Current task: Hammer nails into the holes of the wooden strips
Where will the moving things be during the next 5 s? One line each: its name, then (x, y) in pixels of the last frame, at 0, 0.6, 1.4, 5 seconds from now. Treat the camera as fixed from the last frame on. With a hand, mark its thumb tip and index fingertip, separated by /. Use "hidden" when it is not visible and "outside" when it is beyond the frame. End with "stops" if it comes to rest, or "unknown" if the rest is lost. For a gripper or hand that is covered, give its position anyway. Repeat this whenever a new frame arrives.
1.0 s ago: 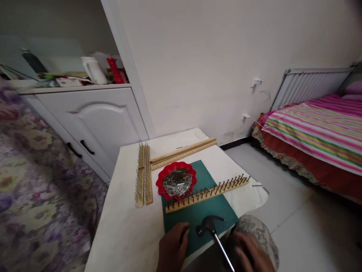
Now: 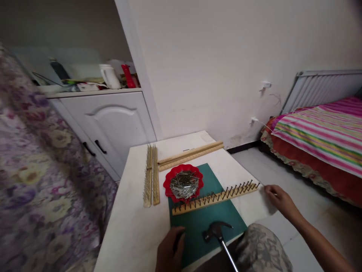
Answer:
wooden strip studded with dark nails: (217, 200) (218, 201) (196, 217) (190, 222)
long dark nail: (264, 186) hidden hidden (243, 216)
left hand: (183, 234)/(184, 230) (172, 221)/(172, 208) (149, 238)/(145, 231) (188, 218)/(188, 219)
right hand: (265, 191)/(266, 193) (262, 193)/(262, 193) (246, 206)/(249, 211) unknown

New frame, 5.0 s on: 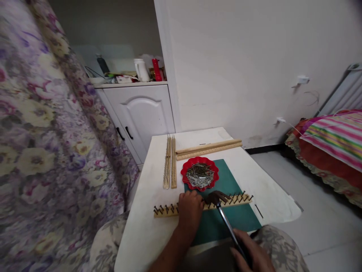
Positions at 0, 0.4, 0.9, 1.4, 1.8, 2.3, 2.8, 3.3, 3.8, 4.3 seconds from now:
left hand: (202, 202)/(202, 204) (203, 203)/(201, 205) (203, 203)/(202, 202) (191, 193)/(197, 187) (190, 202)/(195, 196) (194, 203)/(199, 200) (197, 200)/(202, 195) (196, 201)/(202, 195) (195, 195)/(200, 196) (193, 196)/(200, 196)

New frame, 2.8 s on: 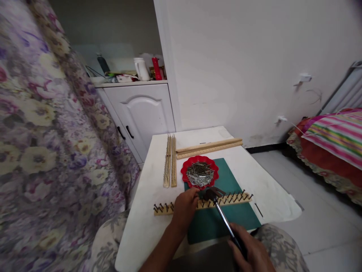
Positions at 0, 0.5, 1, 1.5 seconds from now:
claw hammer: (222, 215) (219, 213) (216, 214) (214, 214)
right hand: (232, 243)/(225, 226) (229, 240)/(223, 224) (226, 241)/(219, 224) (225, 240)/(216, 224)

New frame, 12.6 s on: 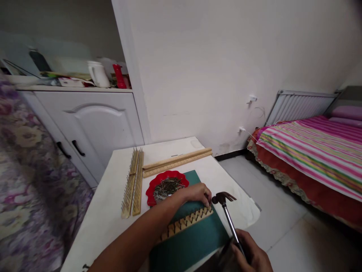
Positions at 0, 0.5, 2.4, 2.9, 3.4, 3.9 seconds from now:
claw hammer: (229, 219) (225, 217) hidden hidden (239, 250) (237, 249)
wooden strip studded with dark nails: (164, 235) (164, 235) (164, 235) (162, 245) (163, 246) (160, 252)
left hand: (211, 210)/(211, 206) (211, 212)/(211, 205) outside/(81, 268) outside/(109, 265) outside outside

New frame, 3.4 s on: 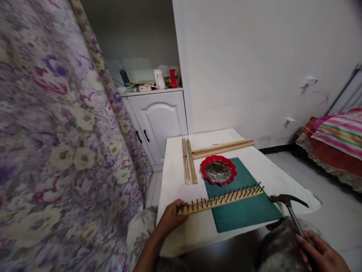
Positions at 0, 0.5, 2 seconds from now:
wooden strip studded with dark nails: (221, 201) (218, 204) (169, 157)
left hand: (185, 217)/(187, 208) (191, 220)/(192, 209) (169, 172)/(166, 171)
right hand: (296, 234)/(297, 239) (292, 229)/(293, 232) unknown

